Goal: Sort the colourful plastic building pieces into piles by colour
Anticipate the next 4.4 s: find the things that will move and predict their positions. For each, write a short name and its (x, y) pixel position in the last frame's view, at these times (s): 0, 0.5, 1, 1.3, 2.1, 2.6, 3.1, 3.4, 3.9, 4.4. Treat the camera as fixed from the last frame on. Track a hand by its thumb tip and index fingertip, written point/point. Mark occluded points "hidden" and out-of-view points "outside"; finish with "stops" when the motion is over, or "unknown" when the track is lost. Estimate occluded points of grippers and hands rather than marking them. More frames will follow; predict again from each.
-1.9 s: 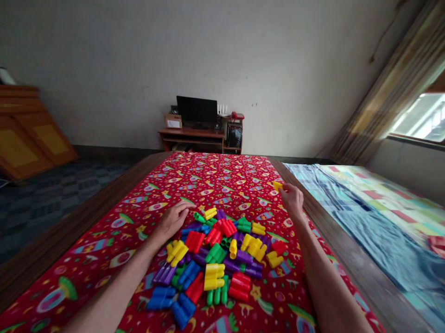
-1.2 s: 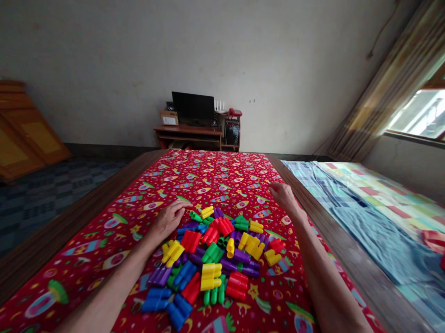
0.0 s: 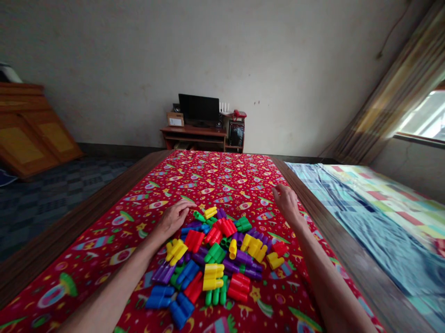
yellow building piece: (277, 199) (287, 196) hidden hidden hidden hidden hidden hidden hidden hidden
yellow building piece: (210, 213) (212, 214) (278, 190) (284, 194) stops
green building piece: (242, 223) (242, 223) (242, 223) (242, 223) (255, 194) stops
green building piece: hidden hidden hidden hidden (245, 226) (242, 222) (233, 212) (229, 218) (249, 196) (253, 196)
left hand: (188, 208)/(196, 209) (189, 208)/(196, 210) (189, 208)/(195, 210) (189, 209)/(196, 210) (188, 208)/(196, 210) (189, 209)/(196, 211) (223, 219)/(225, 211) (217, 219)/(219, 217) (216, 218)/(216, 218) (211, 214)/(218, 212)
right hand: (272, 190)/(271, 193) (217, 218)/(214, 218) (283, 189)/(282, 192) (290, 192)/(291, 197) (254, 197)/(253, 189) (246, 227)/(237, 224) (232, 216)/(230, 217) (235, 209)/(239, 214) (249, 198)/(250, 203) (256, 195)/(257, 199)

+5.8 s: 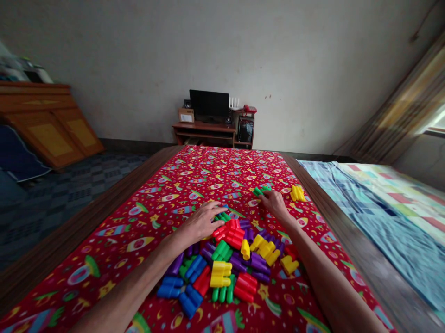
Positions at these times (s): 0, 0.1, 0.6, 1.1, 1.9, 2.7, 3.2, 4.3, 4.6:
green building piece: (222, 217) (223, 220) (233, 209) (243, 200) (263, 190) (263, 190) (263, 190) hidden hidden
red building piece: hidden hidden (237, 225) (237, 225) (237, 225) (277, 191) hidden (262, 220) (262, 220)
red building piece: (220, 232) (220, 232) (220, 232) (220, 232) (225, 228) (219, 230) (227, 212) (251, 199) (276, 204)
left hand: (221, 221)/(226, 212) (222, 225)/(228, 215) (222, 219)/(227, 202) (221, 209)/(219, 209) (235, 232)/(237, 215) (217, 239)/(227, 228) (231, 218)/(230, 194) (237, 215)/(239, 211) (326, 306)/(321, 282)
right hand: (260, 196)/(260, 201) (261, 197)/(260, 196) (228, 215)/(220, 201) (246, 197)/(242, 194) (242, 215)/(234, 212) (279, 195)/(275, 191) (240, 209)/(234, 206) (251, 206)/(250, 210) (274, 198)/(282, 211)

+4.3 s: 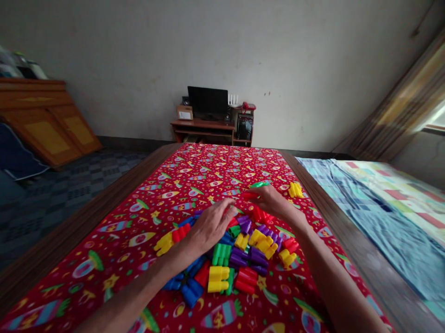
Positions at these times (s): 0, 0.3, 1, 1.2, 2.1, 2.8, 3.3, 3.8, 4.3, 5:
red building piece: (250, 195) (274, 200) (273, 215) (273, 216) (277, 216) (277, 216) (277, 216) (277, 216) hidden hidden
purple building piece: hidden hidden hidden (254, 226) (238, 223) (300, 209) stops
left hand: (236, 210)/(238, 207) (321, 295)/(316, 273) (247, 251)/(249, 237) (235, 243)/(238, 230) (223, 225)/(228, 218) (222, 225)/(227, 217) (222, 225)/(228, 218) (222, 225)/(227, 218) (222, 224)/(227, 218) (210, 219)/(218, 202)
right hand: (250, 202)/(248, 206) (273, 194)/(280, 207) (282, 211)/(277, 217) (270, 219)/(263, 220) (235, 239)/(231, 224) (297, 215)/(296, 205) (307, 211)/(311, 213) (281, 222)/(276, 214) (269, 211)/(266, 210) (234, 218)/(226, 217)

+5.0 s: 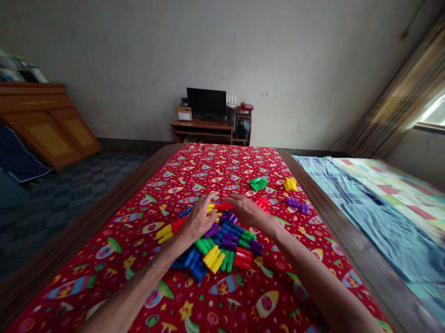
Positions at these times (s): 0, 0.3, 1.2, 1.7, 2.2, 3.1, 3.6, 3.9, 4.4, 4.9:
red building piece: (222, 206) (233, 202) (259, 209) (256, 194) (262, 202) hidden hidden hidden hidden hidden
purple building piece: hidden hidden (241, 211) (241, 211) (241, 211) (243, 211) (291, 201) (292, 202) stops
purple building piece: hidden hidden (233, 219) (233, 219) (233, 219) (233, 219) (233, 219) (233, 219) (233, 219) (233, 207)
left hand: (213, 210)/(220, 194) (213, 207)/(219, 204) (216, 210)/(223, 208) (214, 208)/(221, 203) (210, 205)/(218, 203) (206, 207)/(208, 206) (205, 207)/(208, 206) (205, 207)/(207, 206) (219, 217)/(222, 212) (219, 214)/(220, 211)
right hand: (234, 209)/(227, 208) (234, 205)/(229, 203) (258, 209)/(254, 213) (251, 196)/(248, 195) (273, 203)/(281, 210) (242, 214)/(238, 213) (295, 204)/(295, 202) (276, 194)/(273, 197) (231, 222)/(228, 220) (240, 208)/(241, 215)

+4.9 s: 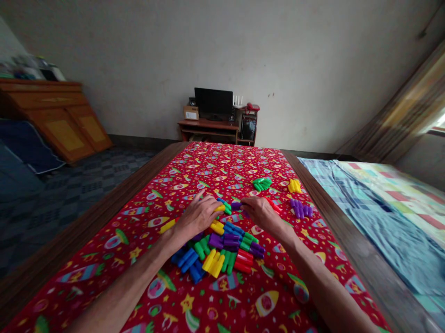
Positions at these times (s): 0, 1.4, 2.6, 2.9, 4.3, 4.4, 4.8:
purple building piece: (236, 205) (307, 209) hidden hidden hidden hidden hidden
yellow building piece: hidden (219, 206) (220, 208) (217, 207) (206, 214) (207, 216) (202, 216)
left hand: (222, 212)/(223, 210) (219, 209)/(223, 207) (215, 208)/(220, 207) (214, 212)/(218, 208) (211, 216)/(211, 214) (211, 220)/(210, 219) (203, 221)/(208, 216)
right hand: (243, 207)/(243, 214) (308, 191)/(303, 188) (286, 177)/(286, 180) unknown

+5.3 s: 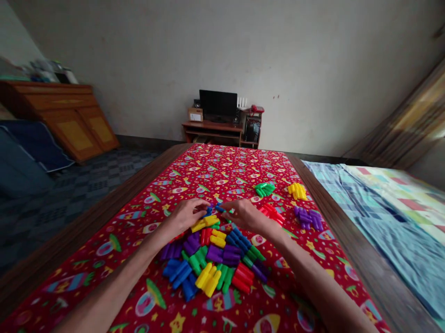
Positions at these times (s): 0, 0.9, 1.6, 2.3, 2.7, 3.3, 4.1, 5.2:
yellow building piece: (211, 220) (293, 187) (298, 190) hidden hidden hidden hidden hidden
yellow building piece: (198, 226) (208, 214) (220, 207) (295, 186) (295, 191) stops
green building piece: (228, 215) (228, 215) (228, 215) (228, 215) (228, 215) (228, 212) (264, 191) (265, 193)
blue building piece: hidden hidden hidden (206, 211) (203, 213) (204, 215) (204, 211) (233, 196)
left hand: (207, 210)/(210, 207) (210, 216)/(217, 203) (218, 204)/(214, 194) (202, 209)/(205, 205) (203, 212)/(207, 207) (208, 215)/(211, 213) (210, 208)/(212, 203) (213, 212)/(219, 206)
right hand: (224, 213)/(220, 215) (291, 185)/(295, 188) (221, 220)/(213, 201) (300, 182)/(299, 185) (299, 179)/(297, 177) (230, 219)/(223, 214) (269, 196)/(265, 191) (237, 200)/(236, 198)

